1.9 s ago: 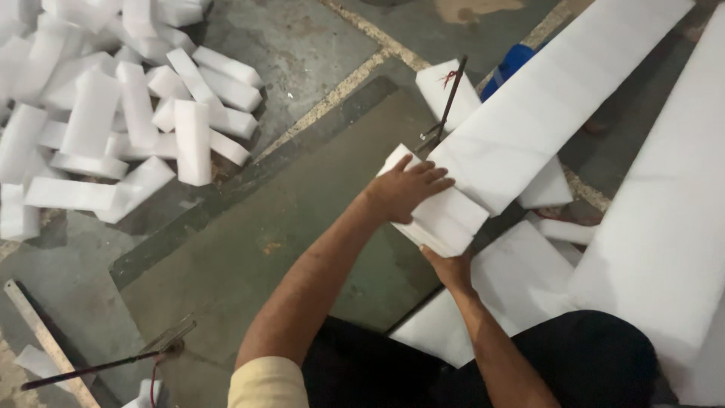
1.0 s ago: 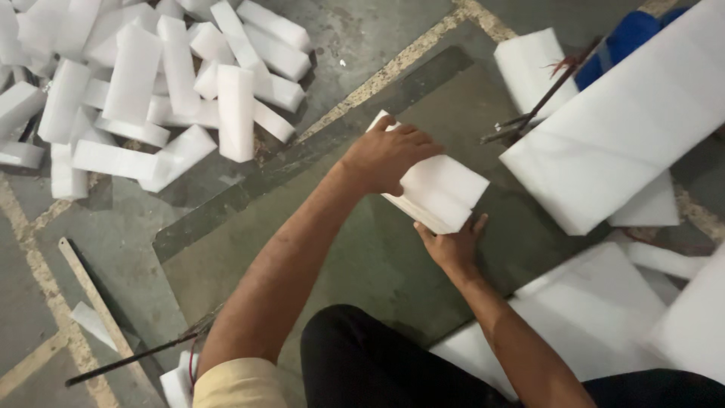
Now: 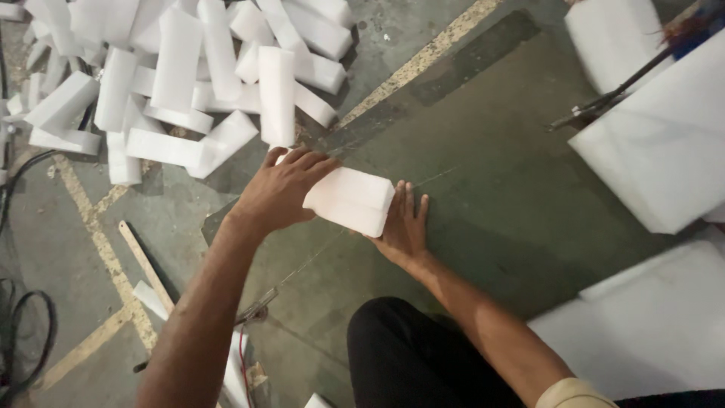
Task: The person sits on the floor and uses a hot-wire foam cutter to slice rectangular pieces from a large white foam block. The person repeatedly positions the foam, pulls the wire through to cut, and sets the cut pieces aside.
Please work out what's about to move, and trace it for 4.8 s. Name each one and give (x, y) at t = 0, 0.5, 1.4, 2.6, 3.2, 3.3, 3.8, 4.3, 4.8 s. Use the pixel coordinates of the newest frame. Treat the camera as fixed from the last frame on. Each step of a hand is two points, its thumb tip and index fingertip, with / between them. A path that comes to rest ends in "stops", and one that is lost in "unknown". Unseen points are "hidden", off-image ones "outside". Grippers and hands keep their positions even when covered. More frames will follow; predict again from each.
stack of short white foam blocks: (342, 195) (311, 200) (240, 202) (510, 237) (537, 270) (547, 264) (520, 267) (521, 262) (529, 241)
small cut white foam pieces: hidden hidden hidden (299, 261) (27, 32) hidden hidden hidden hidden
left hand: (310, 218)/(337, 159) (276, 225)/(294, 167) (216, 237)/(176, 180) (292, 236)/(276, 169) (138, 148)/(37, 121) (223, 193)/(113, 156) (544, 314)/(561, 274) (529, 299)/(549, 263) (530, 285)/(561, 247)
right hand: (363, 231)/(394, 187) (350, 233)/(373, 191) (279, 232)/(259, 168) (544, 308)/(589, 213) (553, 323)/(579, 275) (542, 319)/(595, 268) (540, 321)/(580, 280) (532, 308)/(590, 279) (530, 289)/(589, 263)

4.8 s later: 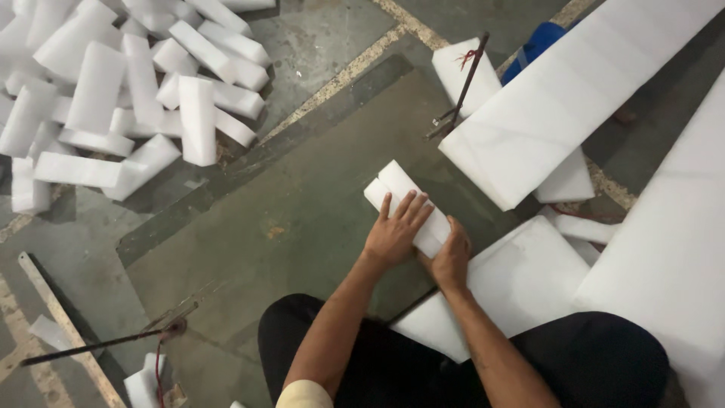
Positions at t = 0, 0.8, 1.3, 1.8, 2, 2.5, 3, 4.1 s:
stack of short white foam blocks: (408, 206) (367, 174) (350, 180) (337, 185) (337, 186) (290, 186) (249, 166) (367, 343)
left hand: (410, 241)/(428, 207) (377, 207)/(389, 191) (317, 161)/(340, 142) (303, 168)/(324, 147) (301, 170)/(321, 149) (255, 170)/(271, 146) (216, 201)/(206, 148) outside/(312, 326)
right hand: (415, 250)/(449, 218) (384, 216)/(408, 185) (363, 214)/(385, 179) (341, 214)/(384, 173) (338, 215)/(383, 177) (302, 216)/(332, 178) (347, 277)/(359, 238) (392, 328)/(367, 327)

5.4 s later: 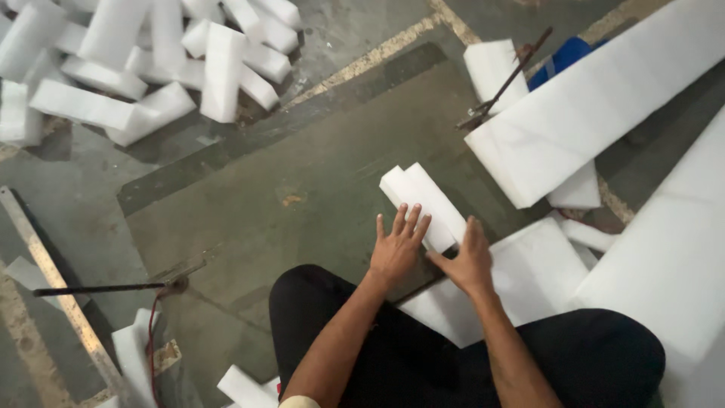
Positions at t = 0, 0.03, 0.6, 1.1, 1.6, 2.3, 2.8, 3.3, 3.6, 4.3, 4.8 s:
stack of short white foam blocks: (423, 204) (423, 204) (405, 184) (380, 162) (393, 178) (399, 186) (406, 196) (404, 239) (397, 243) hidden hidden
long white foam slab: (674, 249) (674, 249) (674, 249) (674, 249) (674, 249) (674, 249) (674, 249) (674, 249) (674, 249) outside outside
left hand: (418, 247)/(426, 216) (419, 247)/(426, 216) (410, 230)/(414, 203) (386, 251)/(382, 247) (384, 252)/(385, 241) (385, 252)/(385, 235) (388, 240)/(389, 216) (415, 270)/(393, 222) (365, 296)/(364, 202) (437, 279)/(427, 235) (475, 256)/(456, 229)
right hand: (428, 252)/(472, 211) (427, 252)/(470, 211) (411, 228)/(444, 197) (387, 203)/(418, 170) (399, 217)/(432, 186) (405, 226)/(438, 194) (411, 240)/(445, 208) (424, 294)/(443, 258) (440, 331)/(442, 317) (659, 304)/(718, 315) (694, 266)/(690, 254)

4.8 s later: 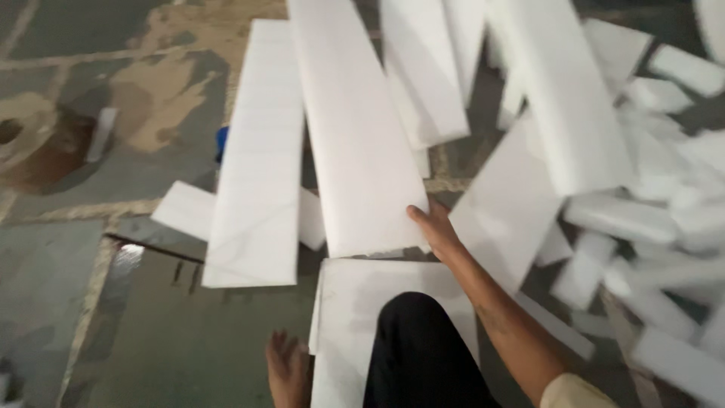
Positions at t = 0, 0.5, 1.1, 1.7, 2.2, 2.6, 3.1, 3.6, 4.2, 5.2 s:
long white foam slab: (261, 156) (275, 145) (231, 166) (329, 172) (317, 171) (282, 207) (260, 235) outside outside outside
long white foam slab: (357, 125) (355, 133) (292, 290) stops
long white foam slab: (421, 66) (421, 66) (425, 39) (418, 49) (306, 198) (184, 355) outside outside outside outside
left hand: (301, 346)/(277, 336) (283, 260)/(278, 260) (254, 296)/(212, 296) (357, 307)/(325, 302) (317, 287)/(292, 293) (334, 336)/(257, 349) outside outside outside outside
right hand: (406, 210)/(408, 198) (397, 230)/(389, 230) (453, 115)/(484, 101) (478, 129)/(473, 129) (353, 273)/(357, 258) (368, 251)/(353, 252) (350, 296)/(350, 275) outside/(187, 370) outside/(230, 386) outside/(210, 384)

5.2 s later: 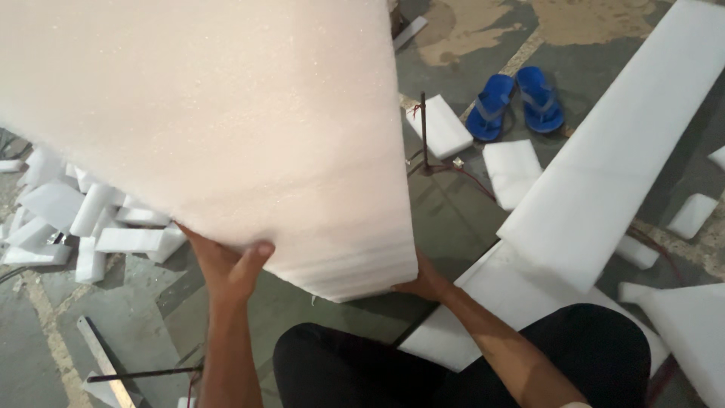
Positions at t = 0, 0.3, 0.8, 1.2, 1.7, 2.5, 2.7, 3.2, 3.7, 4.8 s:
long white foam slab: (255, 136) (252, 145) (263, 158) (388, 125) (469, 118) (441, 119) (428, 120) (331, 126) (208, 146) (74, 163)
long white foam slab: (278, 153) (275, 160) (282, 173) (397, 139) (481, 130) (452, 129) (438, 130) (336, 138) (211, 157) (62, 205)
left hand: (267, 247)/(204, 198) (266, 246)/(238, 211) (296, 267)/(269, 228) (333, 214)/(323, 165) (371, 191)/(361, 109) (349, 175)/(344, 108) (337, 175)/(333, 114) (284, 190)/(286, 162) (215, 210)/(217, 193) (128, 257)/(120, 237)
right hand: (392, 286)/(396, 237) (390, 288)/(390, 246) (389, 285)/(388, 257) (414, 263)/(424, 242) (429, 247)/(442, 226) (407, 244)/(418, 230) (399, 241)/(412, 223) (366, 247)/(384, 217) (315, 250)/(345, 216) (305, 283)/(308, 264)

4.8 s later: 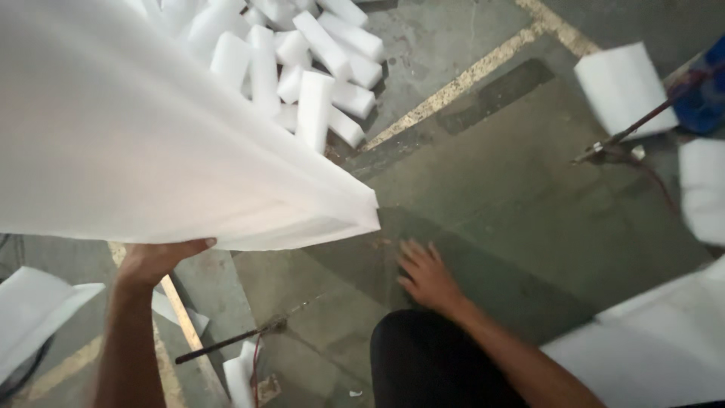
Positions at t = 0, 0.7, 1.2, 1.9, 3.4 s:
long white foam slab: (147, 113) (47, 193) outside (588, 93) (654, 110)
long white foam slab: (136, 170) (64, 261) outside (596, 120) (667, 132)
white foam offcut blocks: hidden (333, 205) (99, 3) hidden hidden
left hand: (212, 240)/(203, 213) (184, 281)/(168, 262) (50, 329)/(4, 312) (493, 287)/(439, 166) (511, 207)/(524, 133)
right hand: (399, 280)/(403, 257) (340, 236)/(329, 174) (266, 88)/outside (557, 284)/(580, 229) (521, 262)/(562, 231)

